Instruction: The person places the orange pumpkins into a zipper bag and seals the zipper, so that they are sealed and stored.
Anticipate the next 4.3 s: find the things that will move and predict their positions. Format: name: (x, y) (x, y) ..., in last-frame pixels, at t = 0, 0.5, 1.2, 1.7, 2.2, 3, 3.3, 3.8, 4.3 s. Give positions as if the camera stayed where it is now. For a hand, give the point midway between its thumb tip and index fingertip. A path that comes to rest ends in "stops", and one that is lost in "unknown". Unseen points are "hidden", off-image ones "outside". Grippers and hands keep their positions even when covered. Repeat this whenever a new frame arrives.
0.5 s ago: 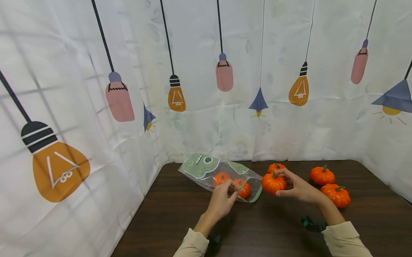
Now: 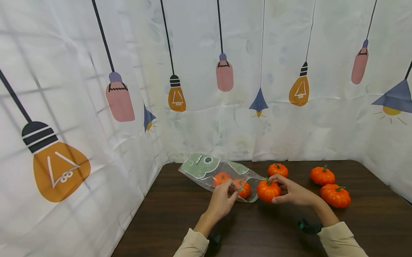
small orange pumpkin: (268, 191) (264, 193) (259, 194) (256, 194) (254, 193) (252, 191) (251, 191) (246, 190) (243, 189)
right hand: (266, 192) (261, 194) (256, 195) (254, 195) (252, 195) (251, 195) (250, 194) (247, 194) (245, 194)

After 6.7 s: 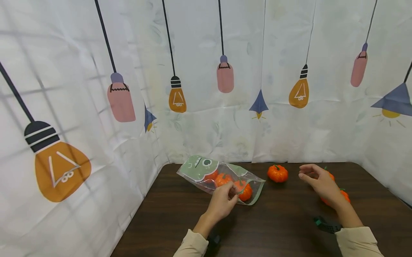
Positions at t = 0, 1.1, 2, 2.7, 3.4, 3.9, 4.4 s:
small orange pumpkin: (339, 198) (339, 198) (335, 197) (335, 197) (333, 197) (328, 191) (319, 179)
right hand: (296, 173) (336, 185) (337, 193) (335, 195) (333, 195) (328, 189) (316, 178)

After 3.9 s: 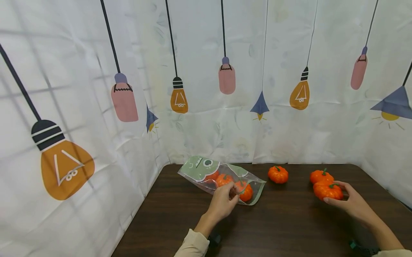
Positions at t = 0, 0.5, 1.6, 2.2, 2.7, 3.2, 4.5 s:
small orange pumpkin: (328, 191) (320, 180) (282, 183) (270, 191) (265, 192) (263, 193) (253, 195)
right hand: (328, 190) (316, 179) (279, 182) (267, 191) (261, 193) (258, 193) (251, 197)

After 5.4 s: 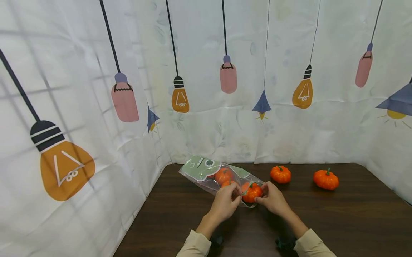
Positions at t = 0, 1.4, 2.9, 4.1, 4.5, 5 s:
small orange pumpkin: (252, 192) (239, 187) stops
right hand: (253, 198) (242, 197) (261, 186) (288, 183) (286, 183) (284, 179)

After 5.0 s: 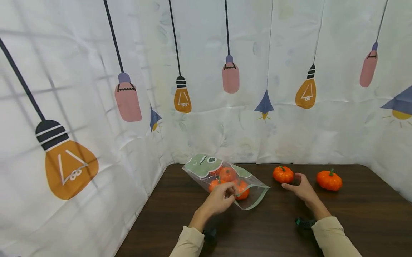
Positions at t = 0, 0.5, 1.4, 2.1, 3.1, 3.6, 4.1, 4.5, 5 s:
small orange pumpkin: (283, 175) (283, 175) (284, 175) (287, 177) (292, 184) (288, 184) (283, 181) (280, 182) (274, 185)
right hand: (286, 180) (284, 177) (280, 176) (285, 177) (289, 185) (285, 184) (281, 182) (277, 183) (272, 186)

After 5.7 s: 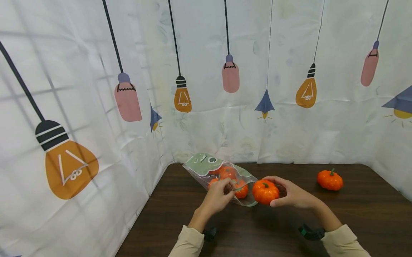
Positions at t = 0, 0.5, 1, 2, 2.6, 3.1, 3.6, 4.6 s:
clear zipper bag with green cartoon print: (224, 178) (224, 179) (224, 179) (222, 178) (222, 177) (221, 177) (220, 178) (214, 180)
small orange pumpkin: (265, 192) (259, 198) (254, 199) (246, 197) (245, 196) (243, 196) (241, 196) (237, 197)
right hand: (262, 192) (255, 198) (250, 200) (241, 197) (241, 198) (239, 196) (240, 198) (236, 202)

